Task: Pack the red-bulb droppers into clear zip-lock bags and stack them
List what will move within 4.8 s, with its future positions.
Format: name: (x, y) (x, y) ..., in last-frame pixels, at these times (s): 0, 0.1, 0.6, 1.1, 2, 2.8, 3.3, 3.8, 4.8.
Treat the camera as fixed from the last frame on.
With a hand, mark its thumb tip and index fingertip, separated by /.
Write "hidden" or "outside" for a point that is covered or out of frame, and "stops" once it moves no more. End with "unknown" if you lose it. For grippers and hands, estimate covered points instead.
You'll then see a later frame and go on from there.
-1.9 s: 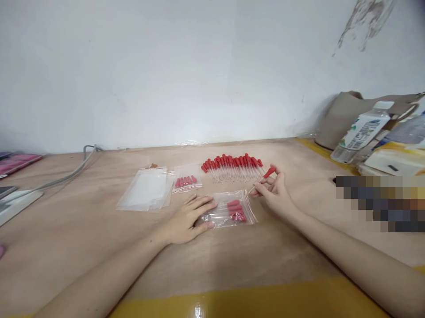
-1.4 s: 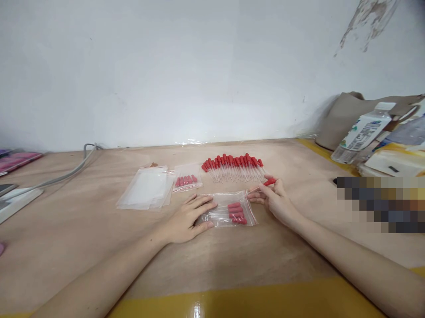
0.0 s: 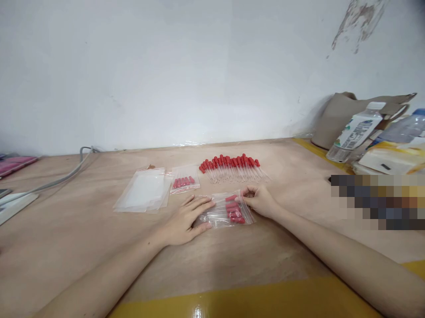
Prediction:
clear zip-lock bag with droppers: (226, 209) (225, 209) (229, 209) (209, 168) (187, 177) stops
clear zip-lock bag: (143, 190) (143, 190) (143, 190) (143, 190) (147, 186) (152, 186) (152, 185) (148, 170) (227, 211)
red-bulb dropper: hidden hidden hidden hidden hidden (240, 168) (250, 182) (259, 183) (247, 197)
left hand: (211, 225)/(217, 204) (211, 225)/(218, 204) (210, 225)/(217, 202) (159, 187)/(151, 179) (142, 190)/(140, 189) (151, 193)/(153, 194) (156, 190)/(150, 193) (146, 177)/(147, 176) (214, 227)/(220, 204)
right hand: (235, 200)/(241, 199) (237, 199)/(241, 200) (237, 201)/(232, 204) (218, 168)/(217, 165) (242, 170)/(243, 172) (240, 167)/(241, 175) (251, 189)/(249, 179) (255, 187)/(256, 177) (253, 194)/(252, 190)

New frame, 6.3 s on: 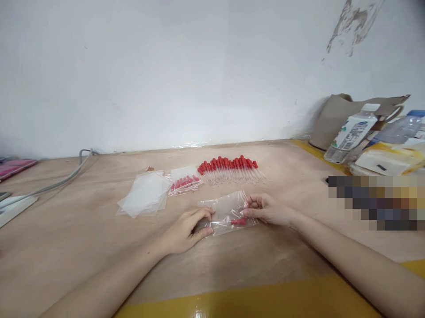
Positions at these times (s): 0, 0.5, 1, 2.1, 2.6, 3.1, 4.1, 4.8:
red-bulb dropper: hidden hidden (251, 170) (244, 208) (229, 218) stops
red-bulb dropper: hidden hidden hidden hidden hidden (259, 170) (265, 191) (236, 214)
left hand: (212, 229)/(212, 226) (210, 230)/(212, 225) (211, 231)/(217, 219) (211, 231)/(219, 213) (212, 231)/(219, 215) (211, 230)/(221, 217) (211, 228)/(219, 217) (213, 231)/(219, 210)
right hand: (242, 212)/(247, 211) (252, 179)/(254, 180) (242, 169)/(245, 168) (256, 204)/(251, 202) (248, 214)/(242, 210) (252, 166)/(255, 167) (260, 186)/(270, 179) (249, 214)/(244, 210)

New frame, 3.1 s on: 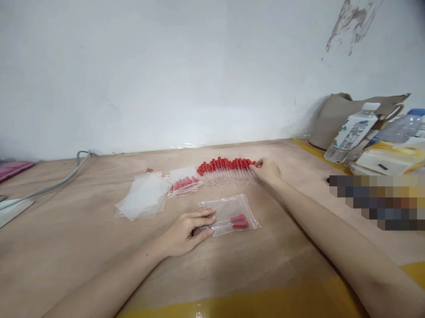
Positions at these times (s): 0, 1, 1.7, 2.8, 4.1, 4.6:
red-bulb dropper: (259, 170) (265, 192) (236, 216) (230, 217) stops
red-bulb dropper: hidden hidden hidden (248, 167) (253, 200) (244, 207)
right hand: (252, 167)/(255, 168) (260, 187)/(271, 180) (250, 216)/(244, 211) (243, 164)/(246, 167) (260, 196)/(261, 192) (254, 206)/(253, 201)

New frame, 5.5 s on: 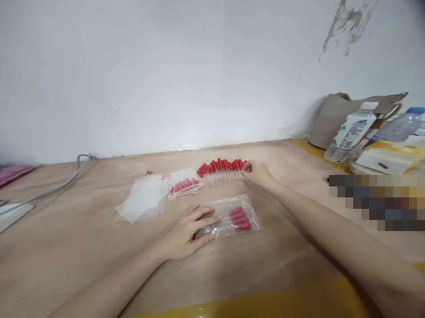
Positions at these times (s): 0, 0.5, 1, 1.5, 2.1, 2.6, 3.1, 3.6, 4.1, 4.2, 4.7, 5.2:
clear zip-lock bag: (232, 216) (231, 216) (231, 217) (232, 217) (231, 216) (230, 216) (231, 216) (232, 216) (233, 215) (241, 211) (200, 174) (173, 186)
red-bulb dropper: (234, 228) (234, 228) (234, 228) (234, 228) (234, 228) (234, 228) (234, 228) (234, 228) (235, 229) (242, 225) hidden hidden
red-bulb dropper: (248, 171) (240, 168) (267, 186) (258, 192) (242, 208) (238, 201) (231, 206) (226, 209) (227, 210) (234, 204) hidden hidden
left hand: (213, 235)/(221, 219) (213, 236)/(221, 220) (213, 236)/(220, 215) (213, 236)/(220, 216) (214, 236)/(221, 214) (214, 236)/(221, 213) (214, 235)/(221, 213) (213, 235)/(219, 213) (214, 236)/(220, 214) (211, 229)/(217, 210) (157, 196)/(153, 191) (144, 196)/(141, 194)
right hand: (244, 173)/(244, 173) (236, 166)/(238, 168) (263, 182)/(275, 170) (259, 187)/(263, 183) (250, 207)/(246, 203) (242, 201)/(248, 197) (241, 204)/(242, 201) (244, 203)/(241, 207) (241, 208)/(240, 211) (249, 199)/(244, 203) (204, 176)/(201, 171) (172, 193)/(171, 201)

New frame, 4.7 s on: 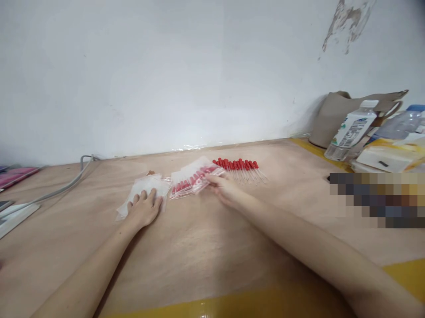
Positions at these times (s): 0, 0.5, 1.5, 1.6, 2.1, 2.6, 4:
clear zip-lock bag: (201, 173) (175, 185) stops
clear zip-lock bag: (144, 194) (142, 194) (225, 208) (225, 211) (227, 213) (228, 210) (231, 212)
red-bulb dropper: hidden hidden (233, 169) (232, 169) (267, 188) (257, 194) (233, 219)
left hand: (159, 195)/(155, 190) (146, 195)/(143, 193) (218, 239)/(224, 224) (217, 236)/(223, 223) (215, 234)/(229, 225) (219, 242)/(230, 225) (216, 228)/(224, 217)
right hand: (205, 175)/(202, 171) (174, 192)/(173, 200) (225, 170)/(227, 161) (225, 169)/(228, 160) (264, 184)/(272, 172) (259, 189)/(267, 182) (251, 206)/(249, 218)

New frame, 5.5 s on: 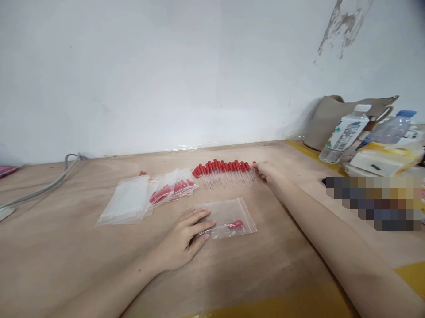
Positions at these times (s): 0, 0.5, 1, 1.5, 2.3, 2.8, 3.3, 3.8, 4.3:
red-bulb dropper: (255, 172) (269, 190) (261, 194) (254, 200) (226, 223) stops
red-bulb dropper: hidden hidden hidden hidden (251, 173) (251, 173) (251, 172) (263, 192) (241, 205)
left hand: (206, 235)/(217, 224) (207, 236)/(217, 223) (206, 236)/(217, 224) (206, 236)/(217, 222) (208, 236)/(217, 218) (207, 237)/(217, 218) (208, 237)/(217, 218) (208, 237)/(216, 218) (208, 236)/(216, 215)
right hand: (250, 160)/(250, 161) (271, 180)/(274, 182) (263, 188)/(268, 187) (261, 192)/(266, 191) (243, 213)/(242, 219) (246, 169)/(252, 168) (249, 167)/(251, 166) (263, 188)/(272, 180) (250, 197)/(253, 196)

